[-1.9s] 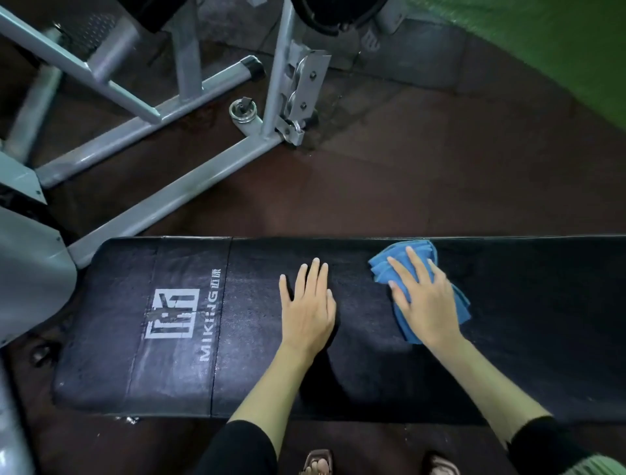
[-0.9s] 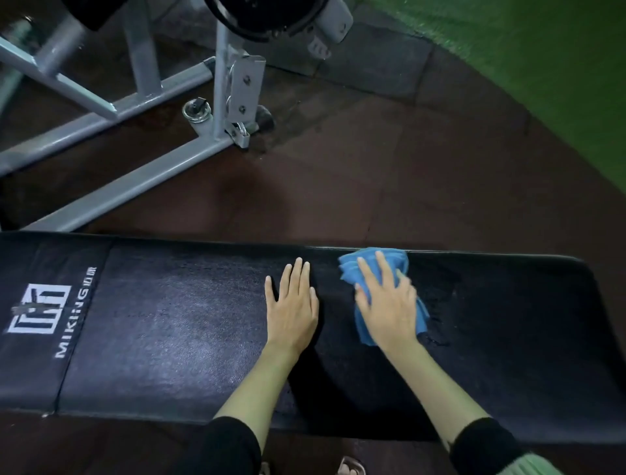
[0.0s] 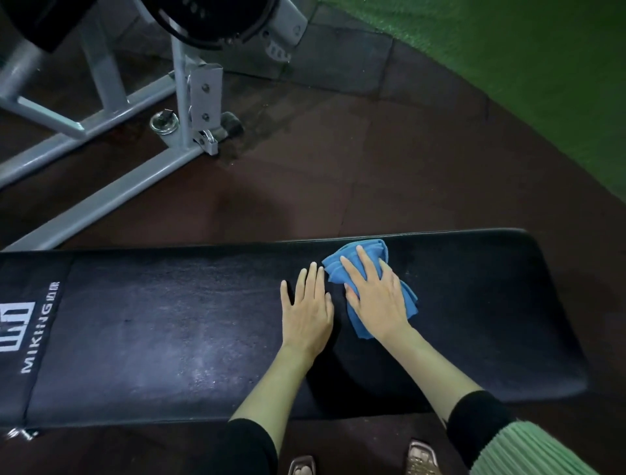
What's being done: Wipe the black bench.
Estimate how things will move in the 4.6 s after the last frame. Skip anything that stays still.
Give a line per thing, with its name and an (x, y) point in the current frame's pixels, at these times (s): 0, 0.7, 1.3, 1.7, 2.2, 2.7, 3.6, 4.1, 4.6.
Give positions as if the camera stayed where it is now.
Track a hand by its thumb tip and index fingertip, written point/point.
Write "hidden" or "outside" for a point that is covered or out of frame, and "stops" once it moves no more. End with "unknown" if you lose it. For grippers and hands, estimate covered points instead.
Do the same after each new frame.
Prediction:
blue cleaning cloth: (370, 285) (529, 267) (529, 269) (510, 279) (509, 322) (474, 352) (430, 352) (464, 356) (352, 360)
left hand: (326, 297)/(320, 278) (426, 272)/(411, 251) (422, 271)/(405, 250) (426, 279)/(410, 260) (418, 324)/(403, 298) (417, 359)/(405, 330) (367, 363)/(355, 334) (346, 365)/(340, 335) (282, 362)/(281, 334)
right hand: (348, 292)/(350, 259) (509, 254)/(523, 233) (507, 263)/(517, 238) (490, 277)/(485, 251) (479, 319)/(492, 290) (455, 355)/(447, 322) (405, 348)/(411, 324) (438, 343)/(453, 317) (330, 359)/(337, 328)

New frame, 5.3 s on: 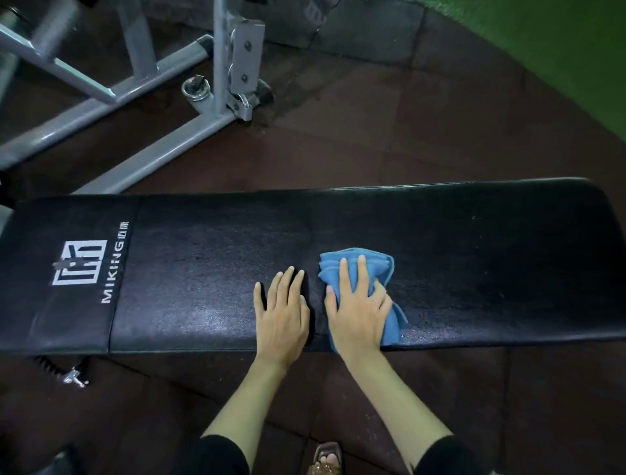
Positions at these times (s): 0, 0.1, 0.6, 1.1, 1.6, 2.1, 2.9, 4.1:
blue cleaning cloth: (361, 295) (361, 294) (367, 296) (379, 298) (264, 299) (365, 302) (253, 299) (338, 339)
left hand: (299, 299)/(297, 276) (300, 299)/(298, 277) (300, 300)/(297, 279) (271, 306)/(270, 283) (212, 305)/(214, 282) (202, 308)/(207, 283) (158, 303)/(164, 279) (265, 319)/(271, 296)
right hand: (336, 288)/(350, 268) (333, 288)/(350, 266) (343, 291)/(351, 264) (349, 288)/(366, 269) (238, 302)/(250, 276) (341, 288)/(364, 269) (233, 300)/(240, 270) (319, 345)/(322, 308)

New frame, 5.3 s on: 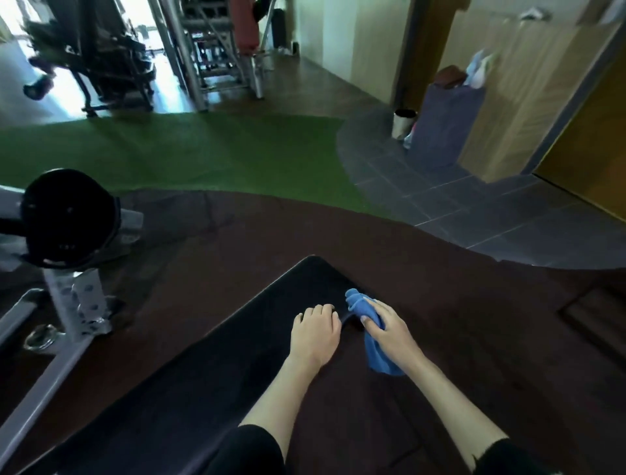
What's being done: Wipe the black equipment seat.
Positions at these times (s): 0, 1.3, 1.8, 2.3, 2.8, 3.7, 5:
blue cleaning cloth: (372, 330) (479, 191) (450, 145) (432, 114) (385, 99) (296, 74) (149, 72)
left hand: (334, 314)/(330, 313) (452, 177)/(442, 188) (430, 139)/(423, 150) (416, 114)/(410, 125) (370, 98)/(368, 108) (283, 76)/(282, 86) (139, 73)/(143, 83)
right hand: (363, 318)/(359, 299) (471, 179)/(467, 170) (444, 135)/(441, 129) (427, 106)/(421, 102) (379, 94)/(373, 91) (290, 70)/(284, 70) (142, 68)/(135, 70)

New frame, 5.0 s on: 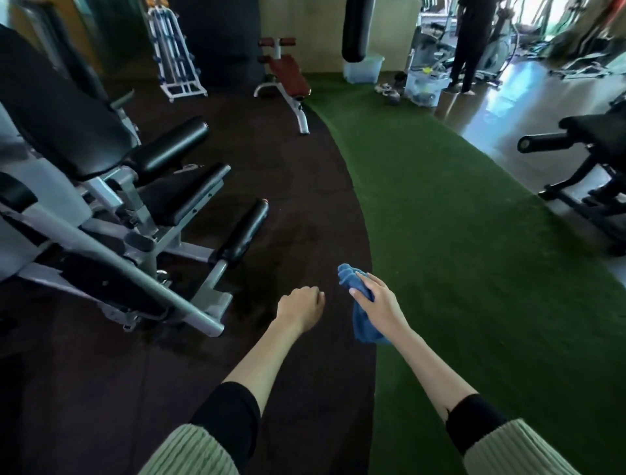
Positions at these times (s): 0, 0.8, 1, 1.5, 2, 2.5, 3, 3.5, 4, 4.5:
blue cleaning cloth: (362, 303) (358, 174) (359, 156) (353, 122) (324, 102) (293, 89) (260, 83) (223, 84) (194, 87) (172, 96)
left hand: (322, 291)/(315, 303) (334, 165)/(329, 175) (338, 148)/(334, 157) (336, 118)/(332, 126) (311, 101)/(308, 110) (282, 88)/(281, 96) (251, 82)/(251, 90) (215, 86)/(217, 94) (190, 90)/(192, 98) (174, 96)/(178, 104)
right hand: (351, 291)/(354, 275) (351, 165)/(352, 159) (353, 148)/(353, 143) (347, 116)/(345, 113) (318, 96)/(315, 93) (287, 84)/(282, 83) (254, 79)/(247, 79) (218, 82)/(209, 82) (191, 85)/(182, 86) (170, 94)/(161, 97)

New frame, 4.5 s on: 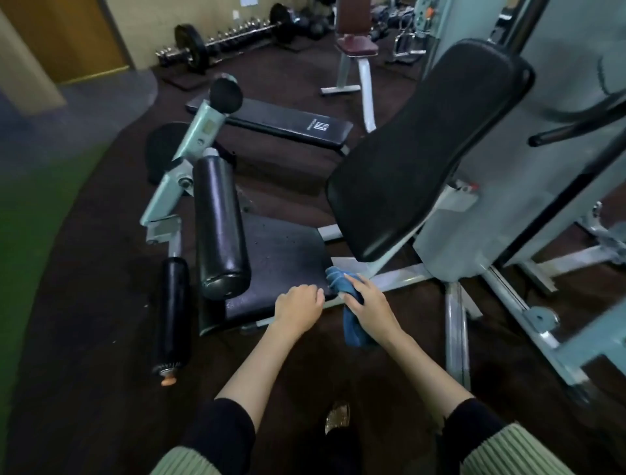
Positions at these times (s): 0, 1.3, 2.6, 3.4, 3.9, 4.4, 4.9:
blue cleaning cloth: (351, 305) (303, 254) (260, 284) (256, 278) (249, 281) (251, 290) (244, 258)
left hand: (319, 288)/(315, 297) (289, 259)/(283, 267) (248, 304)/(240, 298) (244, 308)/(231, 301) (239, 311)/(216, 308) (239, 311)/(217, 307) (247, 285)/(227, 281)
right hand: (343, 293)/(345, 273) (294, 251)/(284, 241) (253, 292)/(238, 283) (244, 282)/(233, 273) (238, 287)/(226, 280) (245, 297)/(229, 294) (237, 267)/(226, 259)

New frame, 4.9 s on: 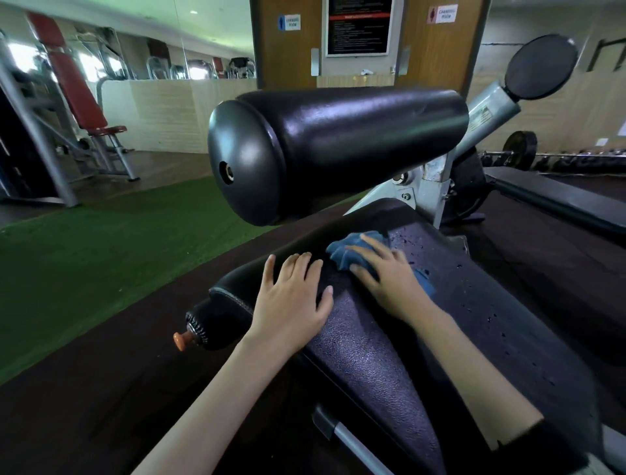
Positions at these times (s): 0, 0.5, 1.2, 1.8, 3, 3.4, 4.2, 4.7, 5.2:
blue cleaning cloth: (378, 264) (414, 238) (414, 240) (551, 350) (535, 360) (439, 301) (439, 332) outside (456, 420)
left hand: (330, 286)/(316, 262) (359, 269)/(349, 244) (362, 268)/(351, 246) (442, 270)/(445, 253) (424, 262)/(430, 249) (397, 264)/(404, 246) (386, 272)/(394, 252) (400, 320)/(392, 303) (372, 322)/(368, 305)
right hand: (352, 265)/(350, 244) (395, 232)/(392, 220) (393, 227)/(390, 223) (529, 320)/(539, 311) (514, 329)/(537, 324) (417, 285)/(430, 266) (416, 305)/(439, 287) (533, 432)/(537, 420) (410, 364)/(425, 333)

